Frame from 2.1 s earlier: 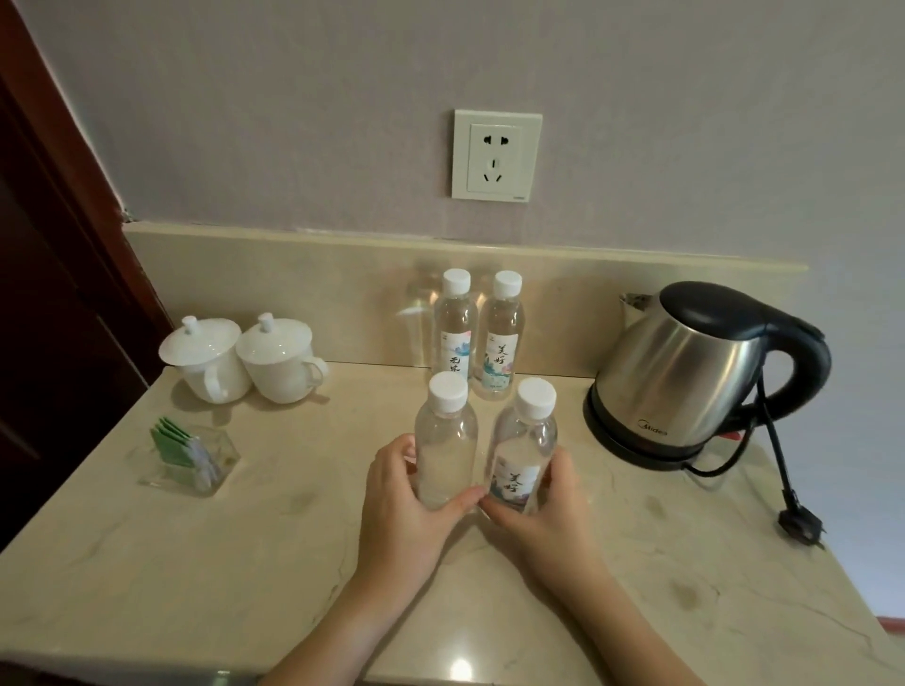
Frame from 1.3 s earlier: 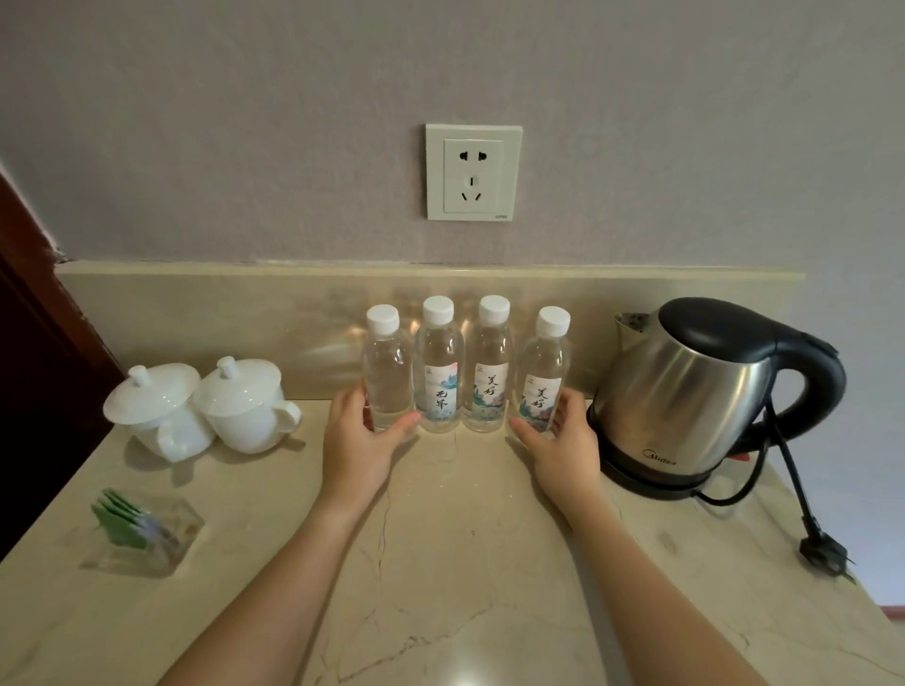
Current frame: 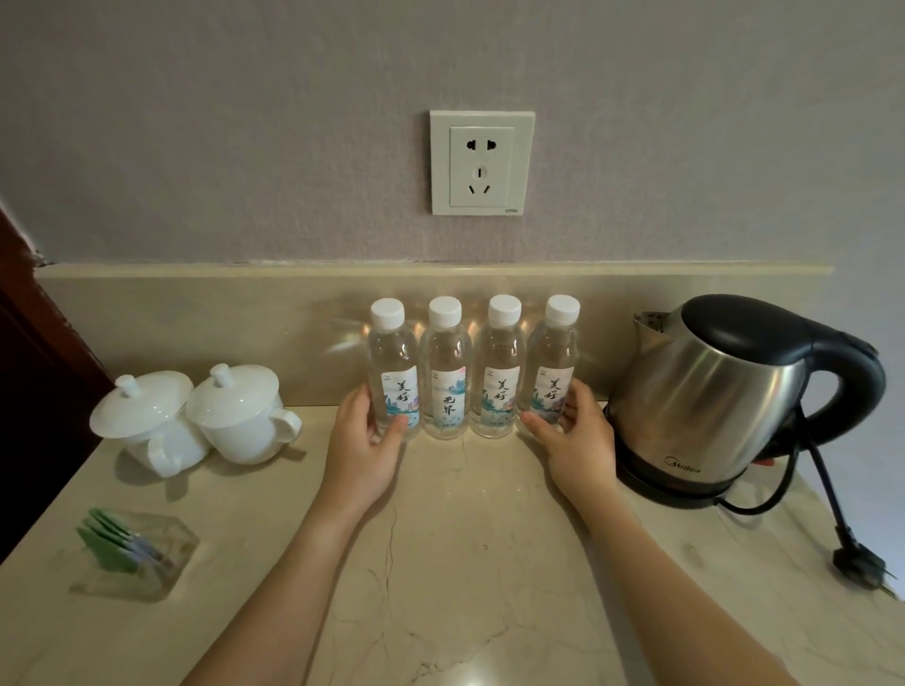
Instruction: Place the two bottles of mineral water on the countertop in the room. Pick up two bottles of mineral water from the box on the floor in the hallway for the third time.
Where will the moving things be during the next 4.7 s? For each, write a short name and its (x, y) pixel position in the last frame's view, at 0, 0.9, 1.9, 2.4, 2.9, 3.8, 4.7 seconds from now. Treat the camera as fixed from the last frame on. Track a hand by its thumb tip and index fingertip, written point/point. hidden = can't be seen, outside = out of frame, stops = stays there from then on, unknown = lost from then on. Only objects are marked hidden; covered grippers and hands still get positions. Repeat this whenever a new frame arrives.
left hand: (398, 418)/(396, 385) (296, 508)/(287, 511) unknown
right hand: (524, 417)/(550, 381) (417, 485)/(430, 466) unknown

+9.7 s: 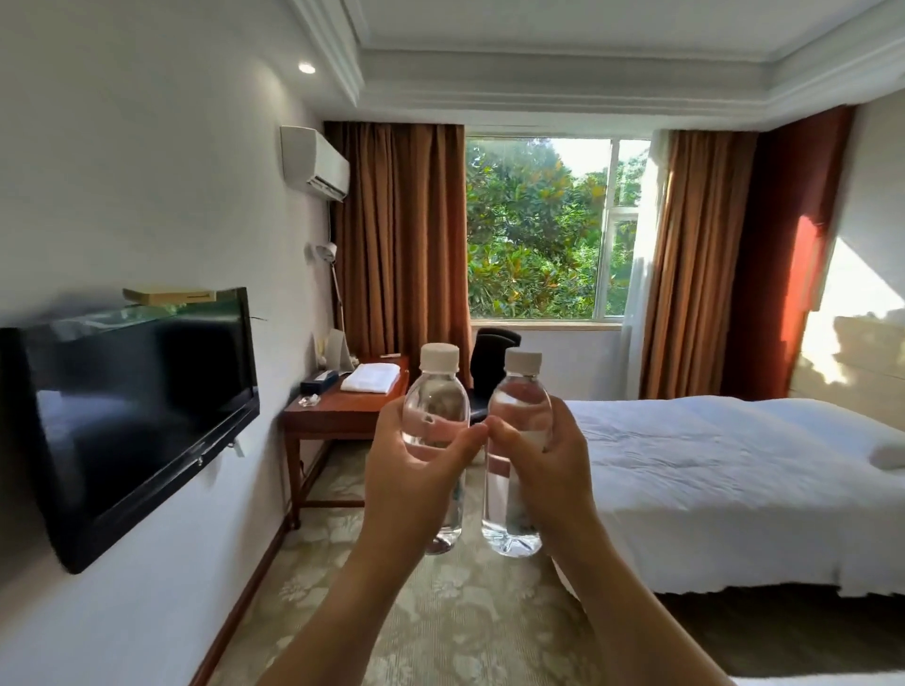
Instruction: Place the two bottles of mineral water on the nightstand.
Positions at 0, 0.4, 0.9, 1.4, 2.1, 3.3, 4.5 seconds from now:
clear water bottle with white cap: (436, 450) (463, 348) (549, 326) (667, 315) (781, 330) outside outside
clear water bottle with white cap: (516, 453) (507, 356) (577, 328) (679, 313) (792, 330) outside outside
left hand: (489, 430)/(443, 394) (482, 331)/(464, 322) (565, 311)/(556, 307) (686, 314)/(686, 305) (796, 327)/(813, 327) outside outside
right hand: (489, 423)/(507, 391) (489, 336)/(502, 324) (569, 311)/(575, 306) (688, 308)/(698, 307) (813, 328)/(838, 329) outside outside

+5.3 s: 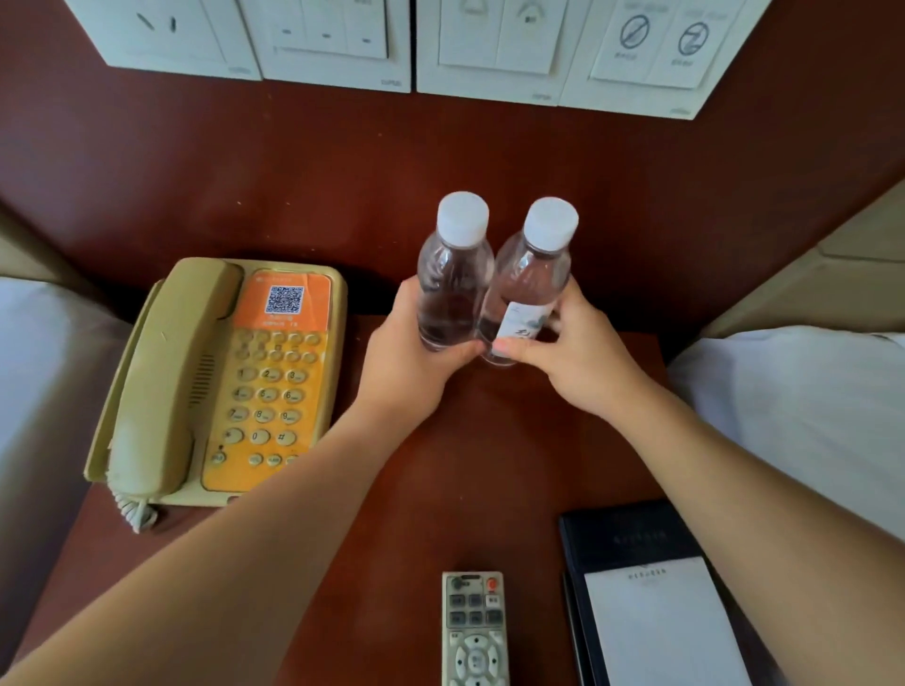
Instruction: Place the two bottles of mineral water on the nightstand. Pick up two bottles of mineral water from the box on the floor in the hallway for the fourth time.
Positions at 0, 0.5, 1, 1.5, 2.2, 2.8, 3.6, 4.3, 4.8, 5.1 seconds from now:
clear water bottle with white cap: (454, 280) (453, 273) (456, 271) (473, 270) hidden hidden hidden hidden hidden hidden
clear water bottle with white cap: (526, 284) (527, 274) (528, 273) (546, 276) hidden hidden hidden hidden hidden hidden
left hand: (486, 349)/(446, 291) (471, 341)/(439, 288) (466, 342)/(456, 275) (470, 348)/(477, 284) unknown
right hand: (491, 349)/(514, 274) (490, 337)/(518, 266) (491, 336)/(522, 265) (502, 337)/(539, 273) unknown

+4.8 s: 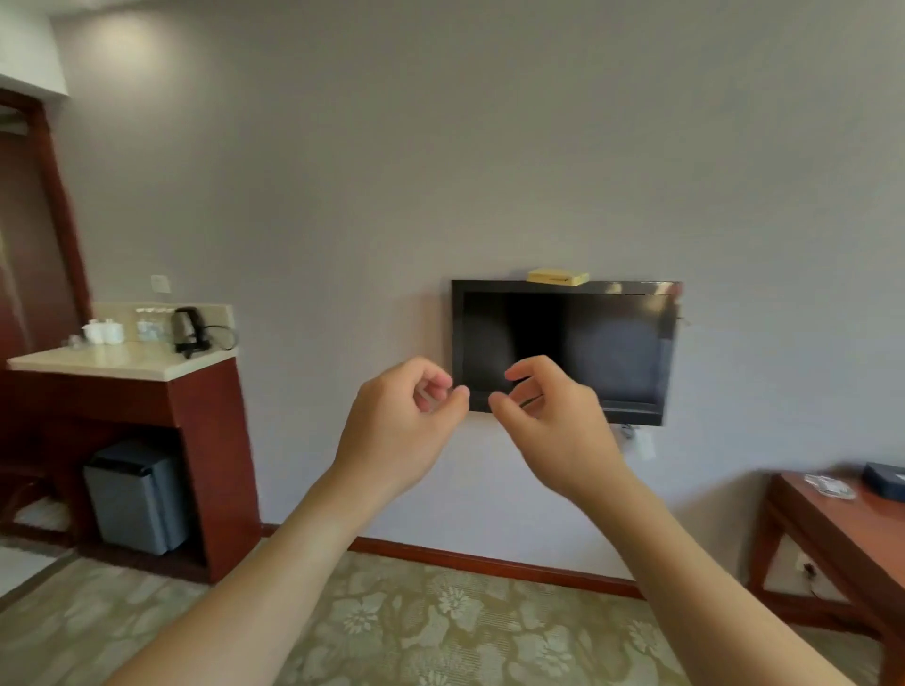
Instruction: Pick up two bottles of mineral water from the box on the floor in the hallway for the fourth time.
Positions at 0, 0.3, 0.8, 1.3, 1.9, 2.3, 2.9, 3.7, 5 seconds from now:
left hand: (448, 382)/(440, 385) (276, 336)/(268, 337) (43, 342)/(45, 346) outside outside outside outside outside outside
right hand: (477, 382)/(488, 365) (294, 330)/(299, 322) (67, 335)/(68, 326) (22, 312)/(21, 309) outside outside outside outside outside

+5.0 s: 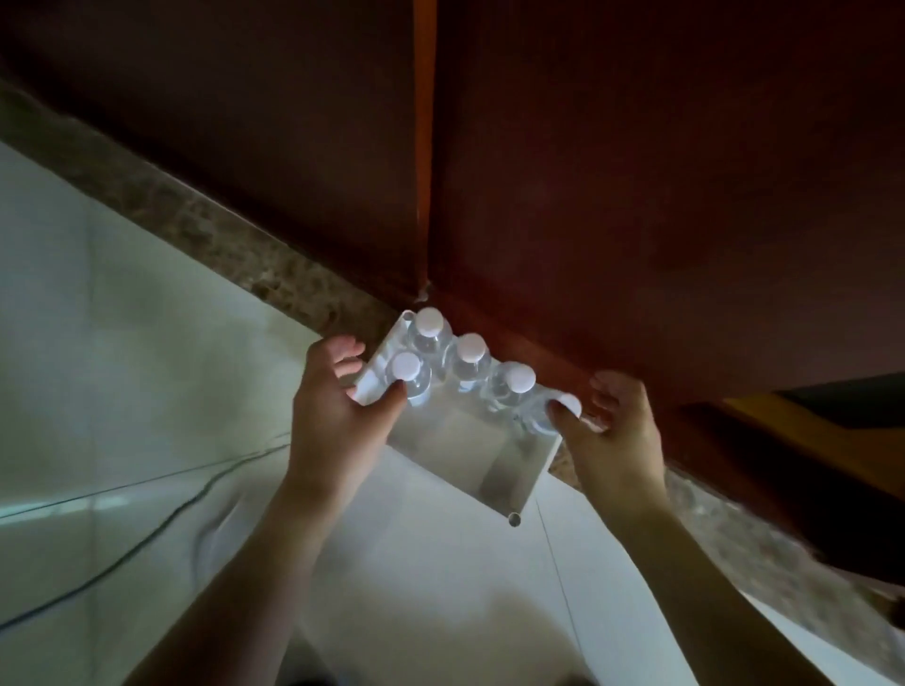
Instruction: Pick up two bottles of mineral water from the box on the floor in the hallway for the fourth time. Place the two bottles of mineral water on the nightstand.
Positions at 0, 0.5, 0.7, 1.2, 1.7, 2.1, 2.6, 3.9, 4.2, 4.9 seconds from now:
clear water bottle with white cap: (410, 378) (404, 376) (409, 333) hidden hidden hidden hidden hidden hidden hidden
clear water bottle with white cap: (549, 412) (552, 411) (586, 373) hidden hidden hidden hidden hidden hidden hidden
left hand: (408, 383)/(364, 340) (437, 387)/(408, 363) (461, 356)/(413, 311) unknown
right hand: (538, 407)/(577, 374) (523, 418)/(554, 401) (545, 390)/(595, 351) unknown

